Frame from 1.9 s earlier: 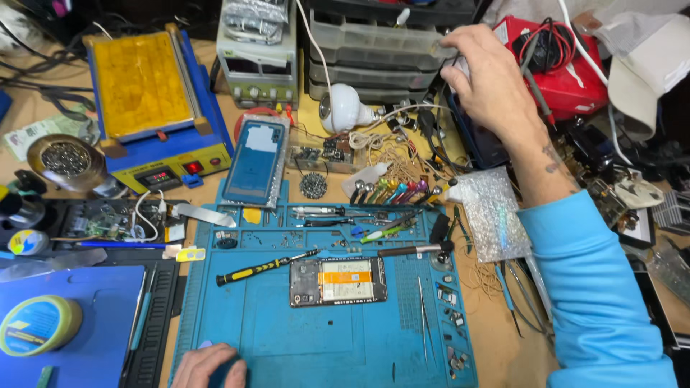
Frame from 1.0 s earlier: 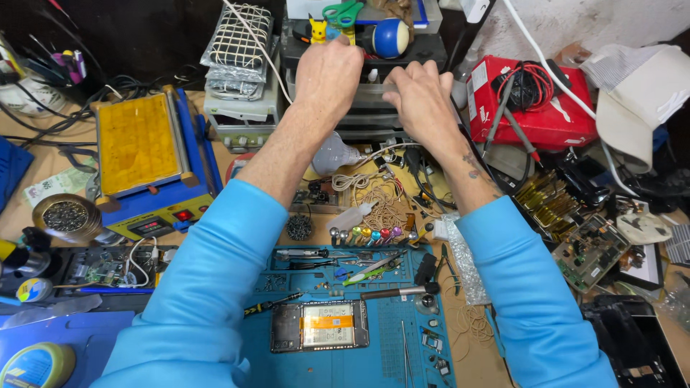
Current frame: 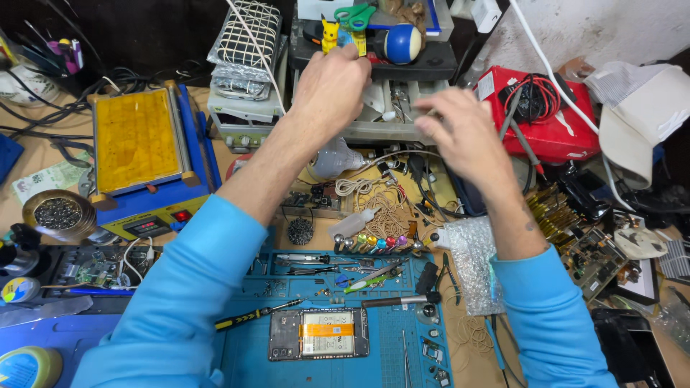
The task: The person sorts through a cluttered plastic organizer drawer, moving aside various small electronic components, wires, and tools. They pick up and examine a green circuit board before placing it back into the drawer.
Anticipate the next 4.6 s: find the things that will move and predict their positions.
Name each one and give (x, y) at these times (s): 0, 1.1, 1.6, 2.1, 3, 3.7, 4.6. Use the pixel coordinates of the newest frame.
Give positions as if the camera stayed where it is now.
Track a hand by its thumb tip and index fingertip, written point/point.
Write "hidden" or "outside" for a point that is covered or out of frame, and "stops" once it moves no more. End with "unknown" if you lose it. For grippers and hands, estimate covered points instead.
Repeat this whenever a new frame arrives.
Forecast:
left hand: (347, 90)/(357, 81) (436, 69)/(452, 78) (428, 180)/(430, 202) (453, 226)/(450, 256) (402, 112)/(405, 126) (324, 104)/(333, 94) (328, 114)/(329, 114)
right hand: (417, 120)/(413, 107) (472, 158)/(467, 125) (480, 177)/(463, 167) (480, 179)/(463, 174) (467, 219)/(458, 206) (451, 225)/(436, 207) (447, 217)/(436, 200)

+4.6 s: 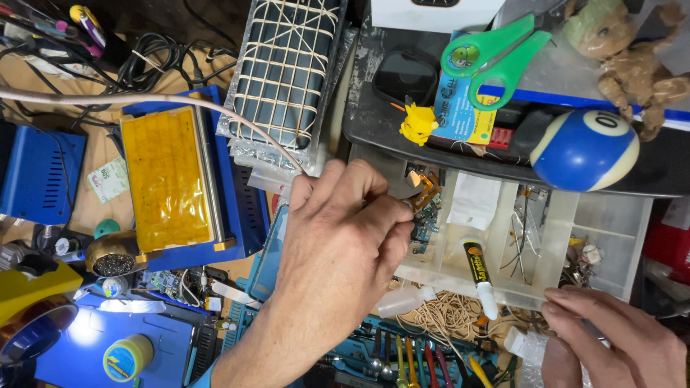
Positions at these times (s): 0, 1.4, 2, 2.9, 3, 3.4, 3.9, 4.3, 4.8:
left hand: (401, 221)/(403, 219) (387, 211)/(388, 223) (380, 258)/(406, 235) (400, 229)/(386, 227) (406, 222)/(390, 223) (402, 231)/(402, 229) (354, 260)/(356, 253) (350, 263)/(351, 257) (394, 307)/(402, 297)
right hand: (546, 333)/(540, 301) (551, 341)/(544, 296) (550, 349)/(555, 298) (555, 345)/(561, 297) (556, 347)/(562, 297) (571, 337)/(567, 300) (576, 335)/(579, 297) (602, 329)/(602, 298) outside/(669, 310)

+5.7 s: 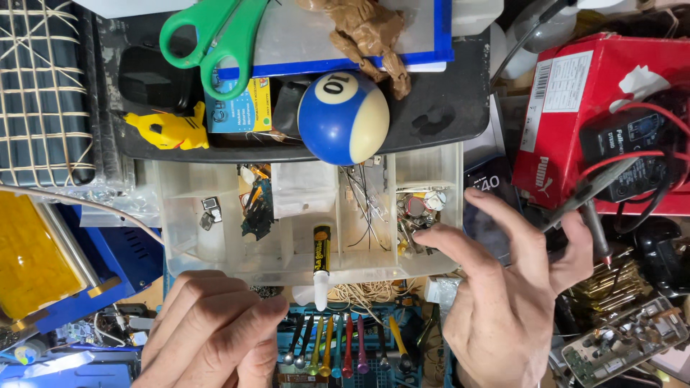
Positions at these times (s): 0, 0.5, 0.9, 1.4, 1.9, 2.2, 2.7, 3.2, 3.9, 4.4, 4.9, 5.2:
clear drawer with glue tube and small parts: (313, 219) (313, 219) (313, 219) (313, 219) (318, 216) (318, 212) (311, 185) (304, 160) stops
white LED light bulb: hidden hidden hidden hidden hidden hidden hidden hidden (405, 258) (496, 107) (496, 147) (496, 147)
left hand: (270, 316)/(293, 292) (270, 315)/(282, 304) (293, 333)/(290, 307) (291, 318)/(290, 314) (329, 291)/(299, 264) (335, 282)/(305, 258) (321, 235)/(291, 212) (291, 222)/(275, 221) (407, 307)/(374, 225) (467, 221)/(450, 153) (321, 173)/(314, 169) (326, 154)/(322, 159)
right hand: (474, 247)/(423, 242) (476, 244)/(428, 233) (463, 241)/(422, 246) (469, 258)/(482, 236) (429, 274)/(439, 265) (427, 265)/(431, 269) (415, 253)/(414, 234) (409, 236)/(408, 198) (598, 284)/(625, 241) (617, 294)/(643, 260) (384, 220)/(367, 188) (396, 197)/(354, 159)

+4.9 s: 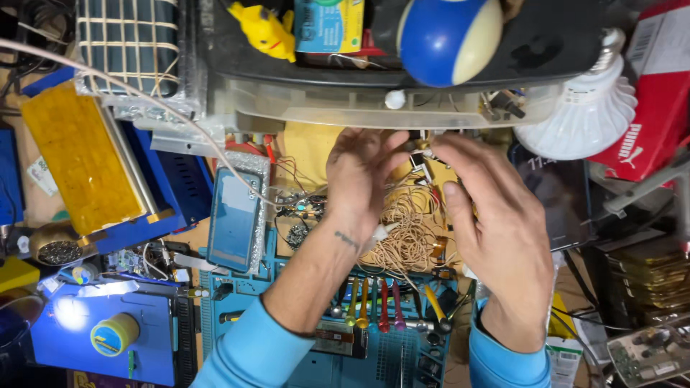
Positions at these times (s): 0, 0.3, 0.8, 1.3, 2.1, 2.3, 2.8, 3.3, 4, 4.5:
clear drawer with green circuit strips and wires: hidden hidden (386, 128) (393, 137) (384, 150) (384, 150) (378, 154) stops
small plastic bag of white pieces: hidden hidden (315, 124) (315, 124) (315, 124) (315, 124) (320, 153) stops
left hand: (376, 138)/(370, 132) (383, 120)/(378, 125) (377, 144)/(371, 146) (381, 184)/(393, 141) (380, 202)/(383, 180) (375, 208)/(383, 178) (319, 206)/(314, 180) (313, 204)/(312, 161) (309, 178)/(312, 171) (331, 195)/(319, 178)
right hand: (451, 179)/(436, 147) (459, 164)/(424, 118) (454, 185)/(429, 118) (488, 189)/(458, 117) (489, 187)/(455, 114) (487, 186)/(451, 110) (477, 170)/(452, 115) (461, 164)/(440, 114) (462, 162)/(442, 117) (473, 164)/(447, 125)

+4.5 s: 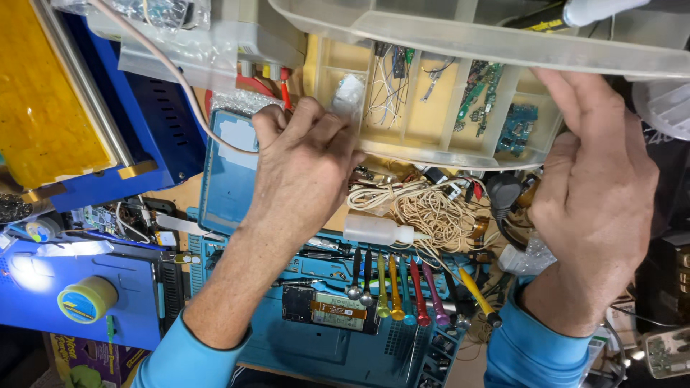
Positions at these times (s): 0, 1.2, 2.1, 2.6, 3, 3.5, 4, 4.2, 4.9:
clear drawer with screws, battery and RAM stick: hidden hidden (457, 72) (445, 102) (460, 120) stops
clear bag with bright green part: hidden hidden hidden (553, 129) (553, 129) (542, 139) outside outside outside
left hand: (359, 153)/(347, 130) (421, 72)/(425, 34) (431, 105)/(441, 105) (415, 167)/(422, 180) (383, 217)/(389, 205) (416, 172)/(395, 144) (462, 186)/(454, 167) (524, 221)/(517, 170) (559, 251)/(560, 130)
right hand: (575, 127)/(566, 67) (584, 160)/(571, 58) (541, 167)/(539, 65) (556, 164)/(568, 56) (650, 155)/(643, 107) (538, 181)/(525, 166) outside/(687, 151) outside outside

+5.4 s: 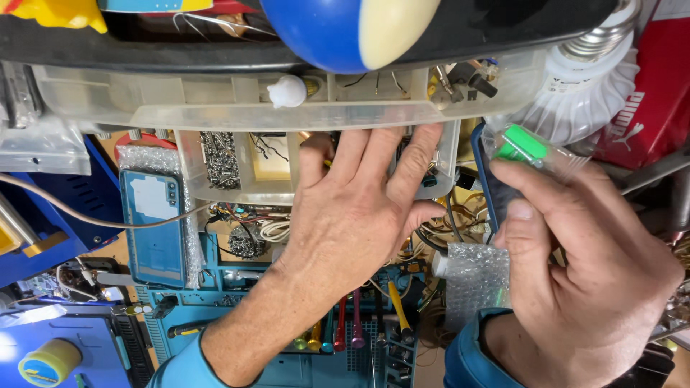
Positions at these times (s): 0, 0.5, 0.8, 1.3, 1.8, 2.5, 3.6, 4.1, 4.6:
clear drawer with screws, battery and RAM stick: (313, 162) (313, 162) (313, 162) (313, 162) (313, 162) (313, 162) (313, 162) (313, 162) (301, 144)
clear bag with bright green part: (528, 148) (523, 148) (519, 149) (518, 150) (489, 163) (421, 153) hidden hidden hidden
left hand: (448, 211)/(428, 119) (455, 197)/(416, 95) (415, 218)/(397, 195) (354, 237)/(373, 185) (320, 268)/(338, 241) (266, 279)/(283, 256) (238, 285)/(254, 262) (243, 269)/(257, 240) (315, 221)/(327, 191)
right hand: (520, 188)/(500, 163) (525, 183)/(495, 162) (541, 189)/(491, 169) (527, 185)/(494, 165) (520, 176)/(504, 168) (460, 153)/(426, 167) (334, 185)/(337, 171) (332, 194)/(339, 188) (398, 155)/(354, 115)

